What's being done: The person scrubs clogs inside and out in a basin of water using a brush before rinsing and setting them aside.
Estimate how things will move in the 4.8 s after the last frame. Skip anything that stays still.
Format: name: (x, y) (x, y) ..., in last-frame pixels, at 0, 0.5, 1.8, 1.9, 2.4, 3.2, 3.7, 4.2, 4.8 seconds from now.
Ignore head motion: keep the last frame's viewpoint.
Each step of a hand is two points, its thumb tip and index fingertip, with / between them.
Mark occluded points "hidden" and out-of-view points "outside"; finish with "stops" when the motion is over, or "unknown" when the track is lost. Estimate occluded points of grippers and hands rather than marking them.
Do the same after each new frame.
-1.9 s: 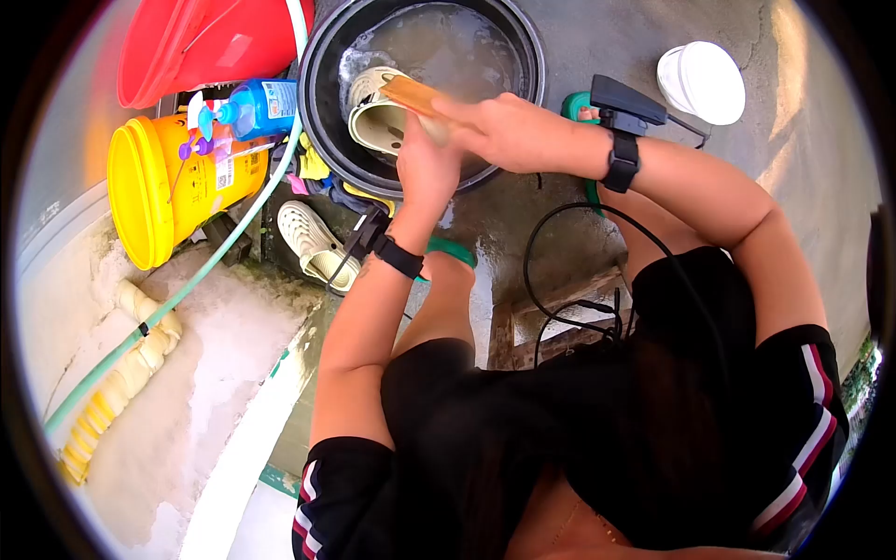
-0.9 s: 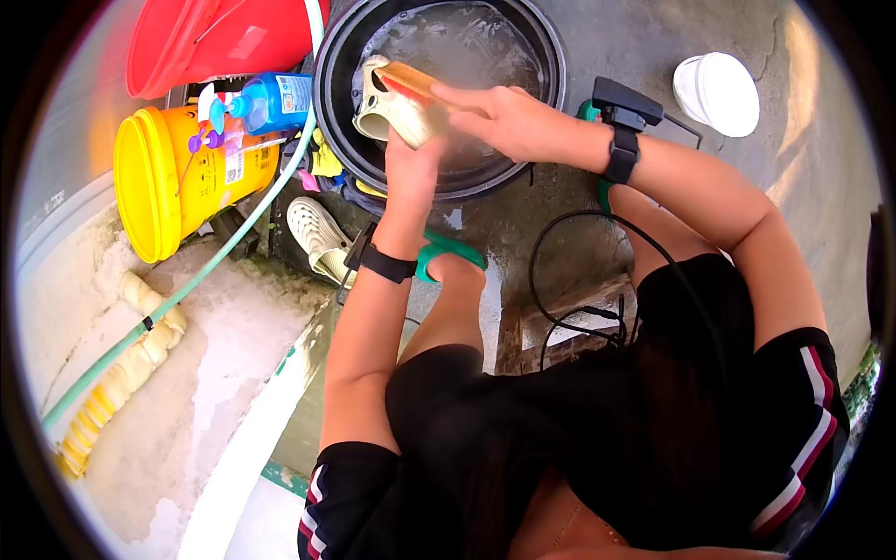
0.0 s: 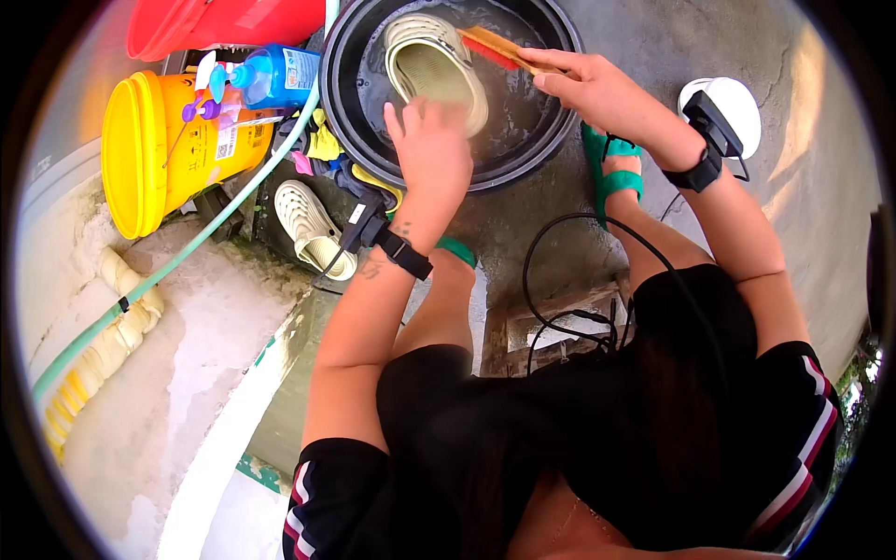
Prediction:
cream perforated clog: (434, 73) (440, 68) (454, 65) (458, 71) (438, 75) (441, 71) (446, 73) (446, 64) (444, 61)
wooden scrub brush: (496, 49) (468, 84) (471, 57) (456, 53) (438, 76) (461, 110) (467, 75) (450, 77) (448, 75)
left hand: (463, 146)/(456, 106) (442, 95)/(455, 88) (450, 100)/(459, 90) (451, 99)/(461, 95) (430, 102)/(442, 98) (429, 107)/(437, 98) (438, 104)/(444, 94) (440, 102)/(450, 95) (450, 111)/(453, 93)
right hand: (537, 84)/(524, 62) (496, 112)/(484, 94) (487, 89)/(479, 67) (468, 86)/(463, 80) (457, 118)/(456, 114) (483, 148)/(468, 128) (483, 98)/(472, 86) (461, 116)/(456, 97) (471, 121)/(471, 108)

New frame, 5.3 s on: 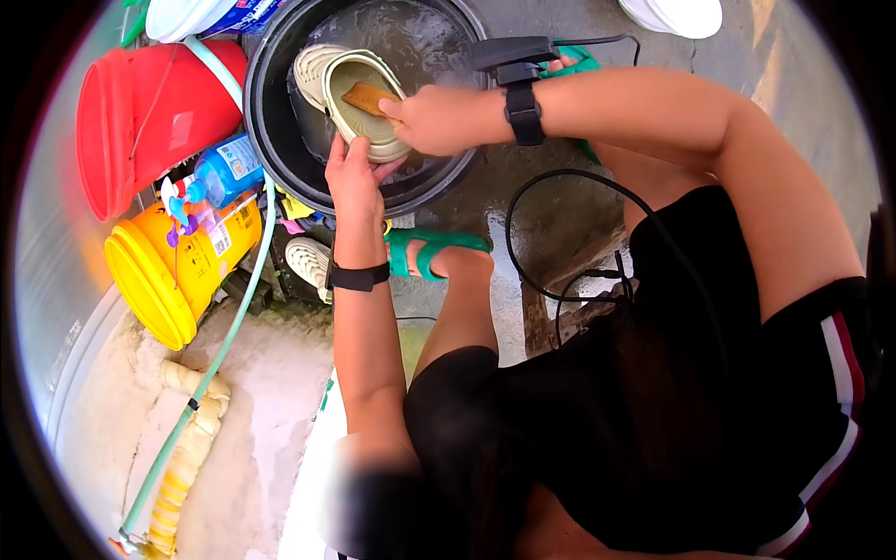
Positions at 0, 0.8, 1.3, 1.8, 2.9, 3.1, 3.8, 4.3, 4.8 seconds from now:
cream perforated clog: (353, 99) (351, 107) (344, 111) (370, 104) (363, 139) (358, 121) (377, 112) (375, 112) (381, 107)
wooden scrub brush: (370, 99) (390, 113) (399, 56) (385, 60) (287, 87) (303, 109) (335, 68) (338, 93) (360, 85)
left hand: (362, 137)/(364, 118) (361, 143)/(363, 129) (304, 101)/(285, 120) (338, 77)/(332, 86) (328, 100)/(298, 116) (337, 94)/(306, 109) (362, 85)/(326, 90) (363, 96)/(329, 94) (395, 105)/(355, 125)
right hand: (401, 131)/(383, 108) (427, 134)/(417, 118) (436, 75)/(436, 70) (426, 74)/(408, 51) (346, 111)/(320, 85) (355, 124)/(325, 99) (384, 95)/(359, 71) (396, 118)/(364, 91) (410, 114)/(386, 86)

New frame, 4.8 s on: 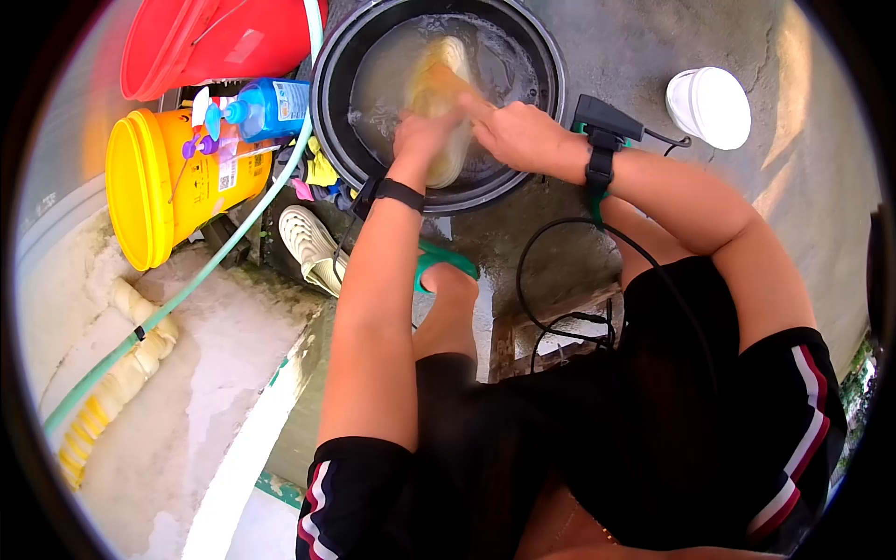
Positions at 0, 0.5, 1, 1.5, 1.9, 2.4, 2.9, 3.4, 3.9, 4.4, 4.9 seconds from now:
cream perforated clog: (442, 112) (442, 112) (450, 104) (456, 109) (443, 125) (402, 109) (400, 101) (429, 84) (416, 96) (422, 99) (438, 103)
wooden scrub brush: (448, 84) (444, 77) (432, 106) (461, 53) (448, 72) (458, 47) (434, 53) (428, 78) (401, 63) (433, 79) (484, 58)
left hand: (458, 116)/(409, 118) (456, 117)/(431, 120) (468, 143)/(408, 126) (459, 153)/(423, 121) (442, 153)/(412, 125) (379, 123)/(380, 113) (399, 119)/(387, 116) (464, 134)/(404, 94) (437, 114)/(392, 109) (455, 132)/(406, 123) (423, 88)/(386, 94)
right hand: (482, 128)/(467, 95) (482, 114)/(464, 85) (474, 146)/(456, 119) (485, 82)/(476, 59) (475, 110)/(460, 80) (477, 81)/(473, 65) (460, 94)/(452, 65) (463, 125)/(446, 91) (451, 101)/(423, 70) (470, 118)/(452, 86) (499, 85)/(496, 64)

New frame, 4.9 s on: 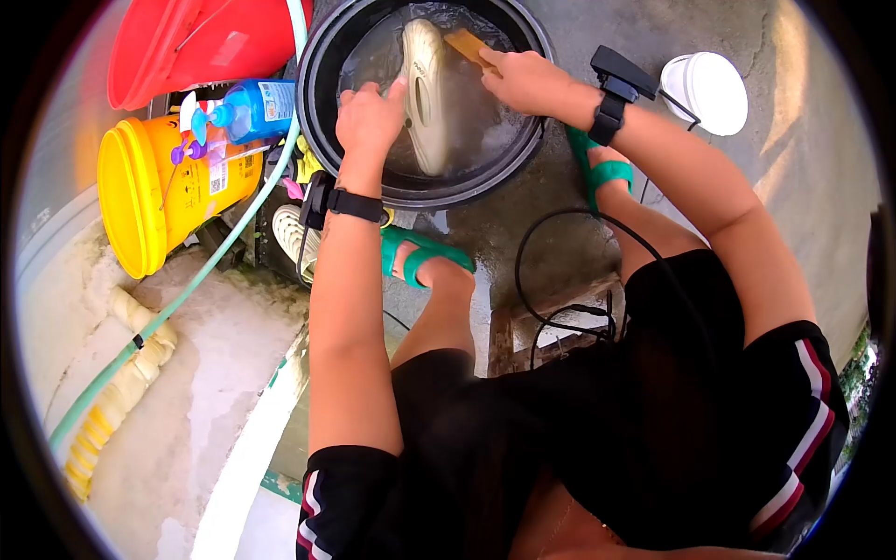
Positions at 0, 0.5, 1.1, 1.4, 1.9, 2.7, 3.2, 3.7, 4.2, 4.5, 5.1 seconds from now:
cream perforated clog: (426, 95) (437, 97) (428, 96) (420, 104) (425, 110) (399, 115) (392, 93) (435, 99) (445, 101) (432, 105) (396, 121)
wooden scrub brush: (470, 48) (465, 49) (465, 40) (447, 55) (439, 55) (445, 77) (451, 48) (409, 25) (434, 29) (457, 47) (391, 58)
left hand: (409, 81)/(373, 89) (429, 54)/(411, 59) (414, 66)/(390, 36) (402, 86)/(389, 51) (418, 82)/(402, 53) (377, 96)/(364, 71) (381, 63)/(327, 55) (430, 55)/(396, 36) (437, 58)/(402, 44) (428, 65)/(379, 52) (388, 84)/(341, 72)
right hand: (487, 74)/(484, 53) (487, 80)/(479, 57) (508, 88)/(488, 45) (512, 111)/(484, 64) (508, 114)/(474, 65) (508, 127)/(475, 88) (467, 67)/(456, 45) (464, 82)/(437, 42) (470, 81)/(458, 50) (477, 72)/(476, 73) (397, 96)/(395, 67)

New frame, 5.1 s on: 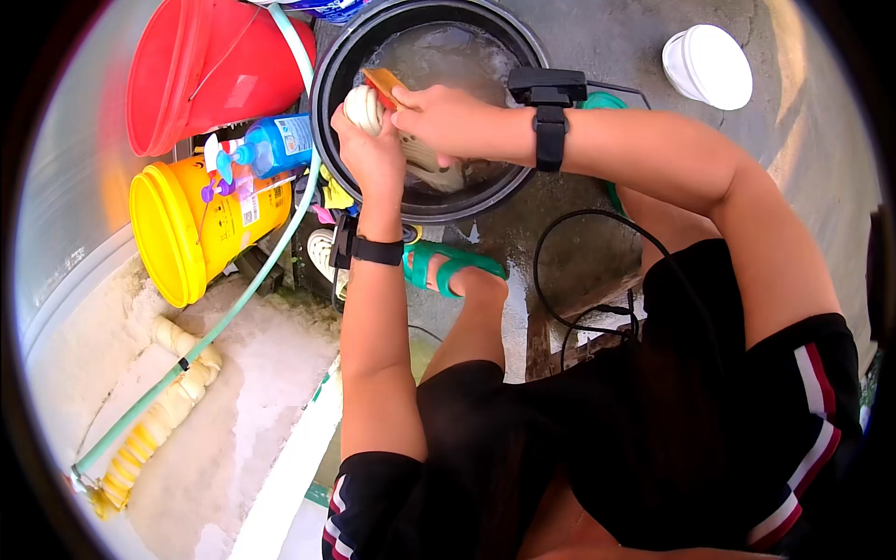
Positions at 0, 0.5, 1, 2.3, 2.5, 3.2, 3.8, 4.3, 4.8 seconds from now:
cream perforated clog: (406, 143) (400, 149) (407, 135) (423, 132) (417, 136) (423, 131) (453, 113) (415, 118) (412, 114)
wooden scrub brush: (386, 87) (379, 103) (433, 67) (390, 111) (422, 95) (385, 97) (452, 43) (472, 50) (451, 59)
left hand: (393, 109)/(347, 104) (381, 115)/(343, 110) (378, 116)/(354, 101) (324, 110)/(360, 94) (323, 121)/(356, 104) (326, 108)/(355, 98) (429, 65)/(393, 43) (413, 77)/(372, 67) (385, 94)/(353, 109)
right hand: (396, 122)/(393, 94) (408, 143)/(394, 106) (447, 89)/(445, 80) (466, 95)/(407, 92) (500, 80)/(438, 68) (468, 85)/(410, 67) (488, 55)/(479, 37) (506, 68)/(499, 49) (489, 80)/(473, 56)

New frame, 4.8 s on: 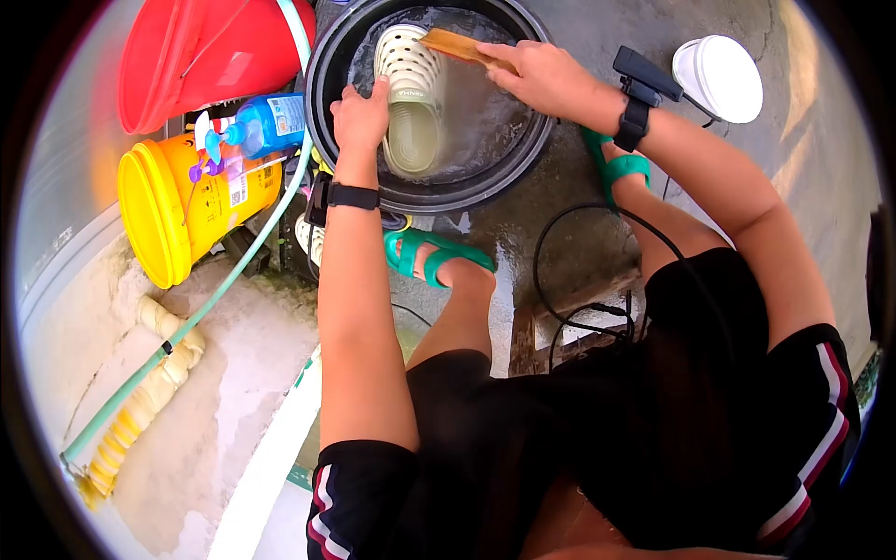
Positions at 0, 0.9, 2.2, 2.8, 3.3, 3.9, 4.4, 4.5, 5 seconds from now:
cream perforated clog: (410, 99) (427, 68) (434, 84) (422, 90) (417, 92) (412, 92) (419, 89) (422, 89) (431, 96)
wooden scrub brush: (455, 46) (421, 58) (418, 43) (435, 23) (436, 57) (420, 54) (437, 16) (447, 23) (467, 29)
left hand: (383, 77)/(349, 92) (378, 53)/(406, 42) (401, 69)/(411, 60) (392, 74)/(401, 68) (409, 72)/(416, 67) (408, 75)/(411, 65) (410, 73)/(417, 67) (409, 72)/(414, 68) (477, 87)/(463, 83)
right hand: (494, 71)/(479, 44) (479, 105)/(457, 76) (476, 84)/(444, 51) (484, 57)/(461, 28) (495, 96)/(463, 67) (485, 91)/(451, 63) (481, 47)/(463, 22) (493, 57)/(475, 30) (508, 65)/(490, 32)

